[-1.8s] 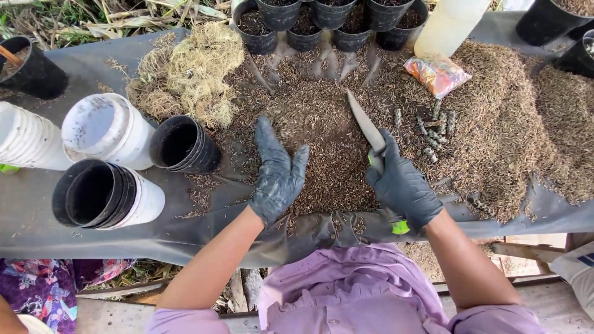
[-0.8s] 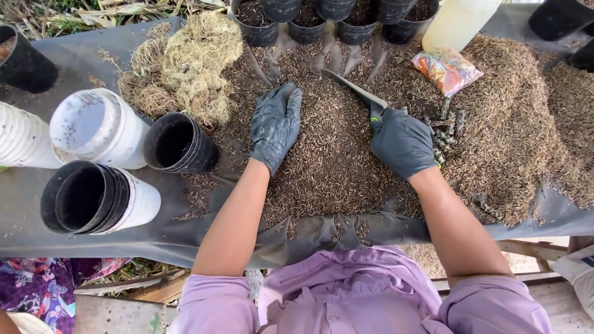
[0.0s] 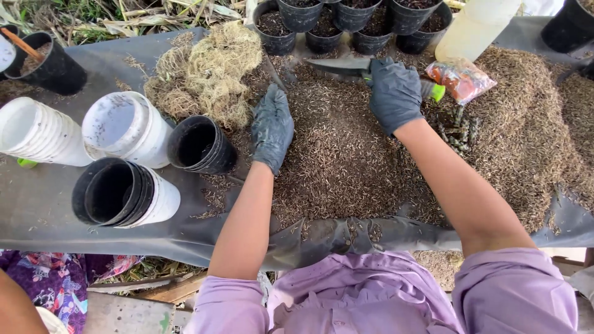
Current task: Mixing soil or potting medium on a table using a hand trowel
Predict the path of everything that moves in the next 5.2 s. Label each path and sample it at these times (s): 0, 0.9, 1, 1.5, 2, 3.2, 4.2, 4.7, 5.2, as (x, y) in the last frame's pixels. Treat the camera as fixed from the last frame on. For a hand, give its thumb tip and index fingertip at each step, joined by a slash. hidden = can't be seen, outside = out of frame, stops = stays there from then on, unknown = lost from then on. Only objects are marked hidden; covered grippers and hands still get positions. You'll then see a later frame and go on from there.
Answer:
metal hand trowel with green-tipped handle: (367, 71) (416, 75) (431, 76) (402, 113) (388, 129) (421, 171) (393, 158) (404, 144) (427, 124)
left hand: (277, 89)/(278, 85) (285, 87)/(285, 78) (281, 96)/(282, 88) (312, 105)/(302, 92) (255, 80)/(274, 63) (283, 90)/(294, 85) (263, 98)/(283, 85) (255, 129)/(263, 113) (294, 120)/(281, 107)
right hand: (385, 77)/(377, 69) (416, 83)/(428, 79) (428, 86)/(441, 84) (398, 132)/(410, 132) (398, 141)/(406, 132) (431, 169)/(421, 157) (406, 158)/(395, 147) (422, 171)/(420, 131) (436, 146)/(443, 135)

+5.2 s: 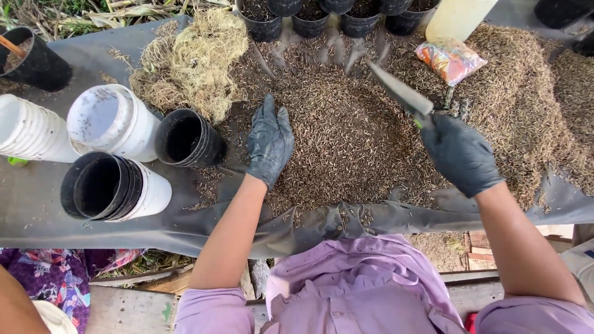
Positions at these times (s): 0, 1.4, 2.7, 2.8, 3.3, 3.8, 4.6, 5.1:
metal hand trowel with green-tipped handle: (419, 107) (379, 101) (407, 105) (396, 109) (372, 61) (348, 74) (393, 100) (383, 130)
pile of dark soil and rice husk mix: (334, 141) (335, 144) (338, 137) (338, 139) (328, 140) (330, 140) (339, 144) (321, 146)
left hand: (284, 108)/(270, 95) (295, 99)/(293, 80) (291, 111)/(268, 90) (300, 109)/(278, 88) (252, 94)/(250, 79) (258, 91)/(257, 85) (313, 118)/(308, 88) (244, 96)/(235, 74)
right hand: (428, 129)/(435, 118) (395, 108)/(393, 103) (409, 121)/(418, 123) (396, 125)/(402, 132) (387, 79)/(383, 59) (359, 98)/(371, 78) (394, 118)/(402, 117) (380, 154)/(400, 136)

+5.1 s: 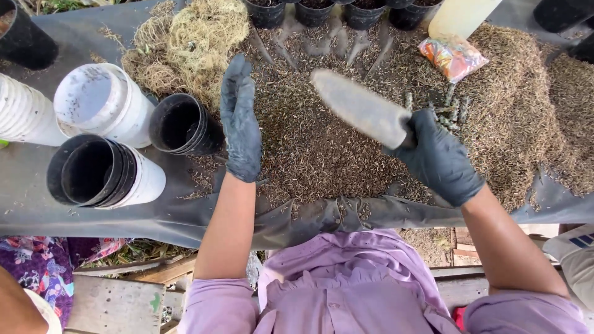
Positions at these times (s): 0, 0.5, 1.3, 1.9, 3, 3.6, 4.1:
metal hand trowel with green-tipped handle: (388, 125) (339, 187) (415, 157) (411, 84) (341, 68) (454, 126) (431, 145)
pile of dark soil and rice husk mix: (325, 139) (322, 126) (345, 134) (341, 131) (337, 136) (346, 129) (341, 137)
left hand: (248, 84)/(239, 60) (248, 84)/(244, 65) (340, 129)/(341, 91) (284, 103)/(263, 85) (268, 95)/(252, 77) (289, 102)/(298, 77) (282, 103)/(275, 84)
right hand: (383, 149)/(405, 133) (352, 190)/(345, 168) (427, 153)/(412, 139) (401, 120)/(413, 100) (349, 70)/(352, 78) (458, 152)/(458, 123) (440, 174)/(446, 163)

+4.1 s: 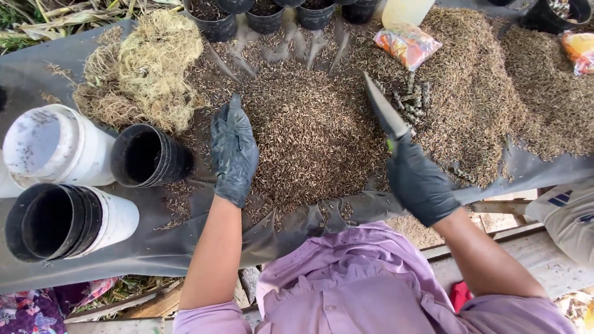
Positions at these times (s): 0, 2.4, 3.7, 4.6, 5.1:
metal hand trowel with green-tipped handle: (397, 133) (354, 138) (342, 210) (366, 115) (343, 83)
pile of dark soil and rice husk mix: (308, 139) (297, 153) (294, 142) (306, 147) (303, 141)
left hand: (242, 115)/(233, 97) (206, 114)/(223, 84) (187, 113)/(218, 91) (276, 117)/(254, 82) (222, 112)/(215, 96)
right hand: (410, 159)/(414, 148) (386, 142)/(356, 126) (364, 218)/(352, 207) (380, 138)/(383, 116) (348, 102)/(349, 85)

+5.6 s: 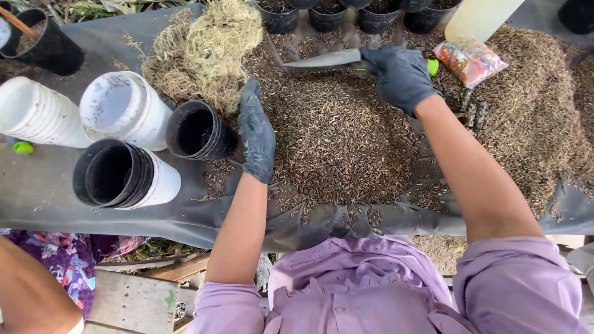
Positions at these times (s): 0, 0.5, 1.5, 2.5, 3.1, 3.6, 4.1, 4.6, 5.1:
metal hand trowel with green-tipped handle: (353, 58) (382, 51) (415, 121) (413, 146) (420, 81) (389, 94) (418, 117) (407, 105) (405, 109)
pile of dark soil and rice husk mix: (343, 137) (344, 139) (351, 145) (354, 148) (352, 139) (348, 146) (357, 144) stops
left hand: (249, 96)/(249, 79) (255, 104)/(277, 72) (307, 109)/(306, 86) (315, 114)/(313, 91) (302, 107)/(292, 87) (306, 105)/(303, 81) (333, 116)/(323, 75) (303, 106)/(297, 79) (313, 121)/(315, 102)
right hand: (366, 61)/(358, 69) (398, 59)/(386, 54) (443, 137)/(423, 111) (452, 161)/(413, 128) (429, 98)/(434, 85) (404, 107)/(407, 95) (433, 135)/(434, 113) (416, 112)/(424, 118) (402, 125)/(420, 115)

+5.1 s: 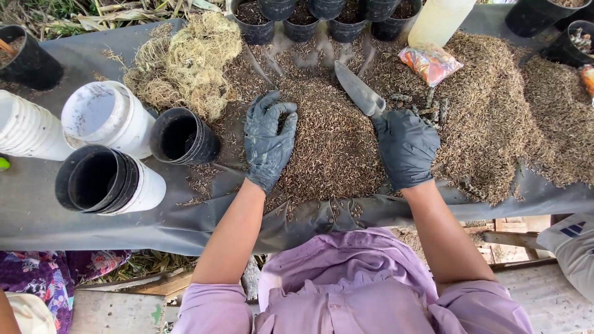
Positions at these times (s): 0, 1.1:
metal hand trowel with green-tipped handle: (375, 109) (386, 124)
pile of dark soil and rice husk mix: (329, 141) (330, 158)
left hand: (291, 123)/(291, 104) (290, 62)/(321, 69)
right hand: (374, 123)/(390, 113) (318, 75)/(315, 49)

